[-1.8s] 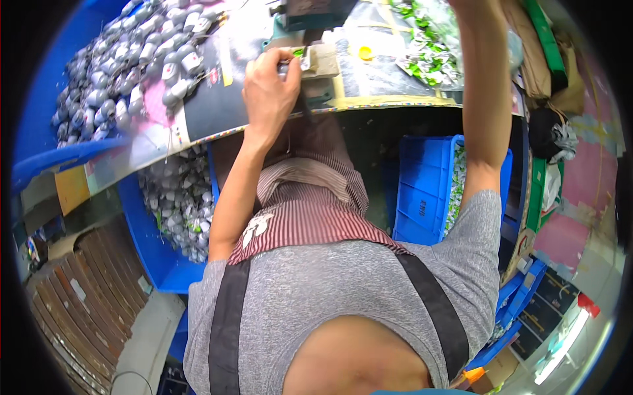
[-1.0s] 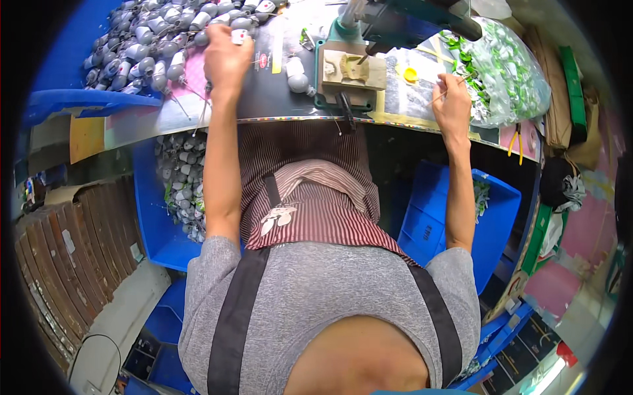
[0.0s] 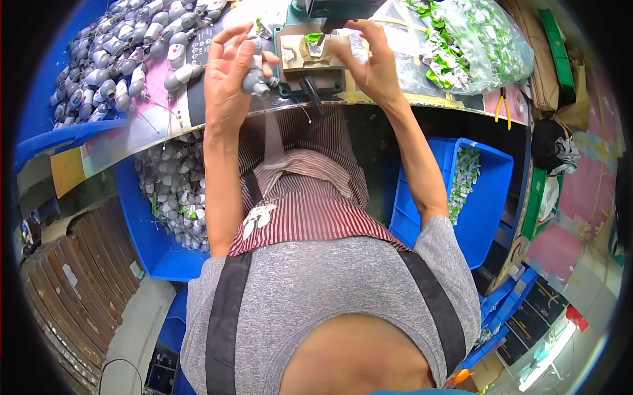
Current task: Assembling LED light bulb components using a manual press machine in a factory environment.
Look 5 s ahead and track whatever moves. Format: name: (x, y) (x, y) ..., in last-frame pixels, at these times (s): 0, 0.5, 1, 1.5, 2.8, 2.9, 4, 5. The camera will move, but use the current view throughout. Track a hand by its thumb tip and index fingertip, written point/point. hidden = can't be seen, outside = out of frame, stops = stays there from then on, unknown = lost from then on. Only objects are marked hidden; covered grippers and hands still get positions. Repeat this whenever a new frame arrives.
thin wooden stick: (352, 66) (359, 67) (392, 45) (408, 39) hidden hidden hidden hidden
grey bulb-shaped part with wire: (254, 75) (254, 84) (260, 77) (283, 78) (288, 62) (289, 59) (293, 55) hidden
left hand: (247, 45)/(251, 30) (259, 53)/(254, 52) (284, 58)/(283, 58) (306, 69)/(301, 67) (310, 51)/(304, 49) (310, 47)/(304, 46) (303, 46)/(298, 44) (182, 74)/(183, 59)
right hand: (332, 47)/(342, 25) (322, 54)/(329, 42) (392, 33)/(377, 35) (389, 29)/(388, 40) unknown

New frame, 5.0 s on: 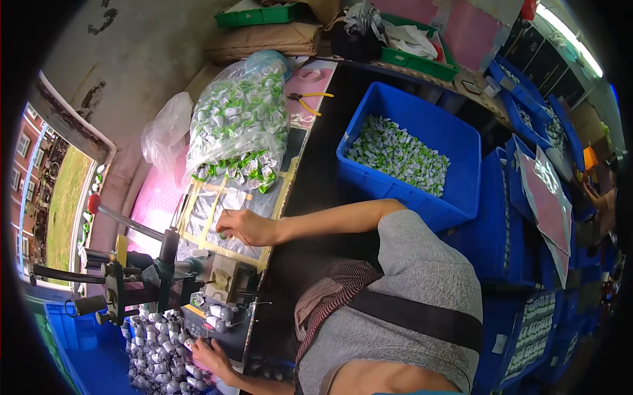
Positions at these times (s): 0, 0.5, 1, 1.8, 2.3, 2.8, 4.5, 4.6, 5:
press lever with red knob: (127, 220) (127, 220) (127, 220) (127, 220) (127, 220) (127, 220) (127, 220) (169, 108) (249, 149)
thin wooden stick: hidden hidden hidden hidden (232, 202) (215, 250) hidden hidden (226, 248)
grey bulb-shaped part with wire: hidden (191, 376) (213, 345) (239, 322) (241, 311) hidden (224, 283) stops
left hand: (209, 345)/(199, 340) (180, 366)/(176, 371) (196, 341)/(192, 333) (217, 307)/(217, 304) (228, 299)/(228, 298) (249, 283)/(244, 285) (219, 282)/(219, 283) stops
right hand: (224, 235)/(220, 230) (233, 289)/(227, 288) (233, 292)/(227, 290) (231, 218)/(235, 215) (221, 212)/(231, 213) (205, 254)/(215, 262) (163, 252)/(178, 239) (163, 252)/(178, 240) (173, 259)/(186, 247)

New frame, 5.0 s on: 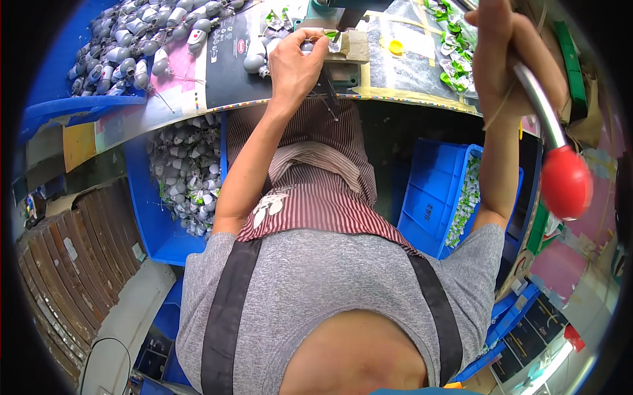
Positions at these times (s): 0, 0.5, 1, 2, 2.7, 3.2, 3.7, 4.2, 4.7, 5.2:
press lever with red knob: (532, 94) (435, 91) outside outside outside outside outside outside outside outside
thin wooden stick: (506, 97) (459, 82) (447, 60) (434, 40) (410, 74) (416, 57) (422, 43) (374, 31) hidden hidden
grey bulb-shaped part with wire: (308, 46) (309, 46) (317, 46) (274, 50) stops
grey bulb-shaped part with wire: hidden hidden hidden outside (277, 52) (281, 71) (286, 64) (295, 62) (304, 60) (304, 48)
green and white plastic piece: hidden hidden hidden (423, 20) (388, 44) (332, 40) stops
left hand: (325, 38)/(318, 37) (324, 40)/(315, 38) (329, 47)/(323, 44) outside (279, 31)/(284, 23) (289, 42)/(293, 42) (308, 51)/(305, 50) (339, 78)/(339, 73) (324, 52)/(318, 50) (323, 39)/(318, 39)
right hand: (471, 1)/(473, 20) (409, 59)/(417, 49) outside (429, 28)/(433, 22) (397, 50)/(398, 45) (379, 44)/(372, 39) (405, 32)/(405, 44) (354, 22)/(348, 34) outside unknown

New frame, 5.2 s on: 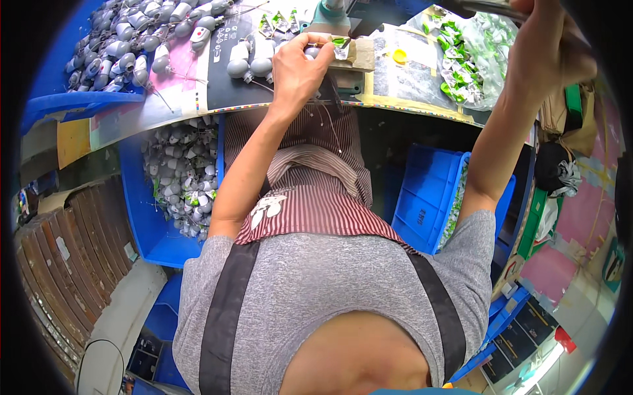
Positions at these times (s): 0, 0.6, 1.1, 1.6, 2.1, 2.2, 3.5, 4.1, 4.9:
press lever with red knob: (514, 14) (446, 99) (443, 5) (452, 3) (452, 3) (452, 3) hidden hidden hidden
thin wooden stick: hidden (460, 107) (432, 99) (409, 93) (390, 90) (367, 96) (433, 56) (407, 42) hidden
grey bulb-shaped part with wire: (312, 52) (317, 54) (312, 56) (270, 46) stops
grey bulb-shaped part with wire: hidden hidden hidden (193, 22) (212, 30) (250, 28) hidden hidden (307, 57)
green and white plastic piece: hidden hidden hidden hidden (364, 48) (345, 54) (337, 47) stops
left hand: (331, 45)/(325, 44) (334, 47)/(326, 44) (333, 51)/(326, 47) (226, 18)/(206, 15) (224, 32)/(226, 13) (242, 30)/(263, 12) (338, 93)/(343, 83) (346, 84)/(347, 79) (332, 51)/(327, 49)

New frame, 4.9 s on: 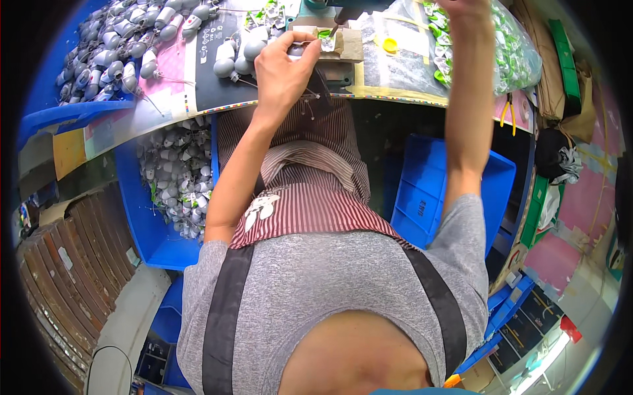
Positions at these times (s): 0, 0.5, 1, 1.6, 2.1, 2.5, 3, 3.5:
press lever with red knob: hidden (576, 67) (438, 85) outside outside outside hidden hidden
thin wooden stick: hidden hidden (456, 90) (444, 68) (439, 60) (375, 77) (420, 43) (420, 40)
grey bulb-shaped part with wire: (296, 51) (304, 47) (305, 47) (310, 52) (231, 51) stops
grey bulb-shaped part with wire: hidden hidden hidden hidden (193, 15) (180, 14) (276, 46) (289, 58)
green and white plastic piece: (325, 39) (330, 38) (326, 39) (340, 46) hidden hidden hidden hidden
left hand: (320, 43)/(315, 41) (323, 39)/(316, 37) (322, 41)/(315, 37) (323, 46)/(317, 42) (208, 13)/(192, 4) (197, 10)/(173, 4) (269, 26)/(285, 21) (303, 42)/(306, 32)

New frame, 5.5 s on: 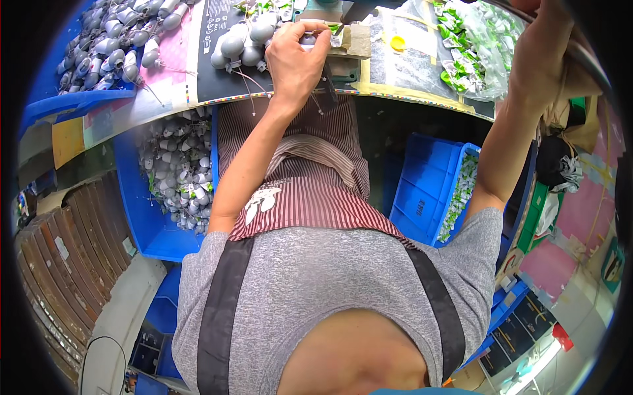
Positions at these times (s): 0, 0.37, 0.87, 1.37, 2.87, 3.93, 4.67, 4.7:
press lever with red knob: (574, 49) (522, 111) (445, 93) hidden hidden hidden hidden hidden
thin wooden stick: hidden (524, 93) (466, 90) hidden (448, 74) hidden (428, 49) (428, 48)
grey bulb-shaped part with wire: hidden hidden hidden hidden (277, 23) (283, 51) stops
green and white plastic piece: hidden hidden hidden hidden hidden (408, 47) (332, 33) (332, 33)
left hand: (328, 33)/(324, 28) (329, 33)/(326, 30) (328, 35)/(324, 32) (327, 36)/(322, 34) (301, 16)/(285, 1) (292, 23)/(293, 20) (316, 38)/(312, 39) (316, 39)/(312, 39)

